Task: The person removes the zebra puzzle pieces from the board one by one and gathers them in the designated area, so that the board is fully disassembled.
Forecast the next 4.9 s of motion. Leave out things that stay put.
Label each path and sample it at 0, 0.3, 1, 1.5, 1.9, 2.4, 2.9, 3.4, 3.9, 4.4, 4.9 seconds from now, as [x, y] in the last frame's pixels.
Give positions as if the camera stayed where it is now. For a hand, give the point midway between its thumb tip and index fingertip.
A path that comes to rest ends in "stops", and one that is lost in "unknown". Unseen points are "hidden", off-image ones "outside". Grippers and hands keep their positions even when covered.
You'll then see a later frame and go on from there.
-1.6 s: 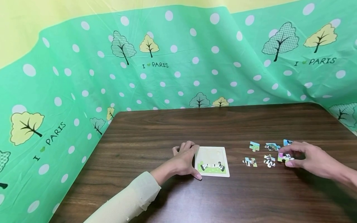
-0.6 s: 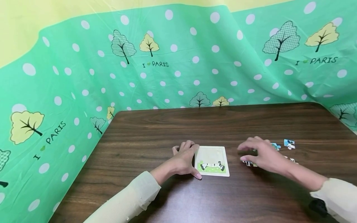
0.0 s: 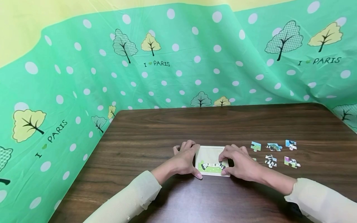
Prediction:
corner puzzle piece with zebra leg and tail: [221, 167] [221, 166] [221, 167] [222, 164] [222, 164] [222, 166] [221, 165] [221, 164] [222, 167] [236, 166] [261, 177]
right hand: [226, 170] [227, 170] [225, 171] [225, 167] [225, 167] [223, 170] [223, 168] [224, 166] [225, 171] [238, 168] [262, 179]

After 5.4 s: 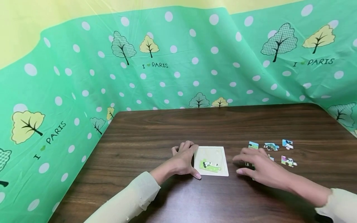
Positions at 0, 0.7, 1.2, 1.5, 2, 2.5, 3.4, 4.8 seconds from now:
edge puzzle piece with zebra belly and grass: [213, 167] [212, 168] [212, 167] [213, 167] [212, 166] [211, 166] [214, 163] [275, 173]
right hand: [240, 168] [216, 171] [215, 171] [215, 171] [214, 169] [213, 168] [215, 164] [276, 174]

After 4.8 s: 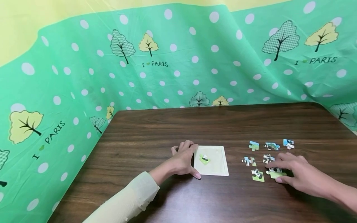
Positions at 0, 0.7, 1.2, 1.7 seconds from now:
right hand: [277, 175] [242, 158] [208, 160] [207, 162]

